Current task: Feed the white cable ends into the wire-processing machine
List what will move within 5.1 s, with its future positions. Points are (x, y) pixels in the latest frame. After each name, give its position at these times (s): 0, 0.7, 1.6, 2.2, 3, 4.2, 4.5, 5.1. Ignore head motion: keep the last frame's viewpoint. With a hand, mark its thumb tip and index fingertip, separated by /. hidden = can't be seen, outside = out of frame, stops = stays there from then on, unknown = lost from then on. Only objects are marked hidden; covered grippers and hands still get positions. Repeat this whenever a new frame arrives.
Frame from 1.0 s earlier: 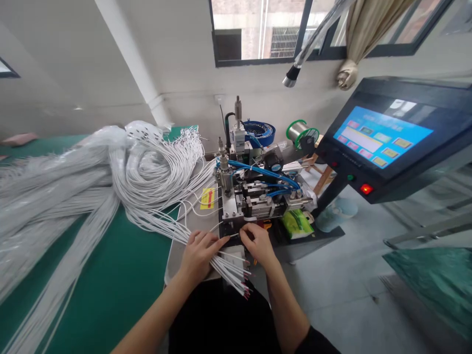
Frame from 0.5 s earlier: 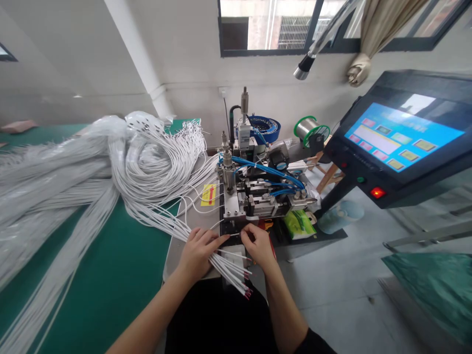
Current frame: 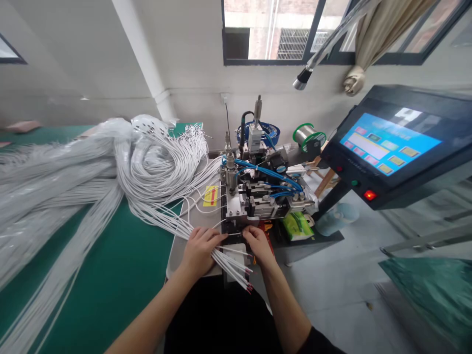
single white cable: hidden (233, 247) (228, 255) (232, 240) (231, 237) (235, 236) stops
left hand: (217, 241)/(227, 237) (219, 238)/(225, 235) (223, 251)/(228, 243) (220, 244)/(227, 237) (221, 243)/(221, 245) (215, 244)/(229, 238) stops
right hand: (243, 232)/(246, 238) (245, 248)/(247, 254) (228, 270)/(223, 262) (242, 242)/(240, 238) unknown

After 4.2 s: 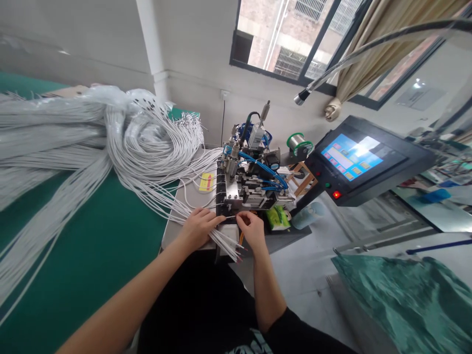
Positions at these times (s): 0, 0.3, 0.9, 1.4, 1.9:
left hand: (212, 222)/(225, 219) (213, 222)/(224, 219) (212, 222)/(223, 217) (214, 218)/(219, 211) (216, 217)/(220, 213)
right hand: (238, 217)/(236, 217) (238, 215)/(236, 218) (236, 216)/(237, 221) (240, 217)/(240, 224) (230, 238)/(221, 233)

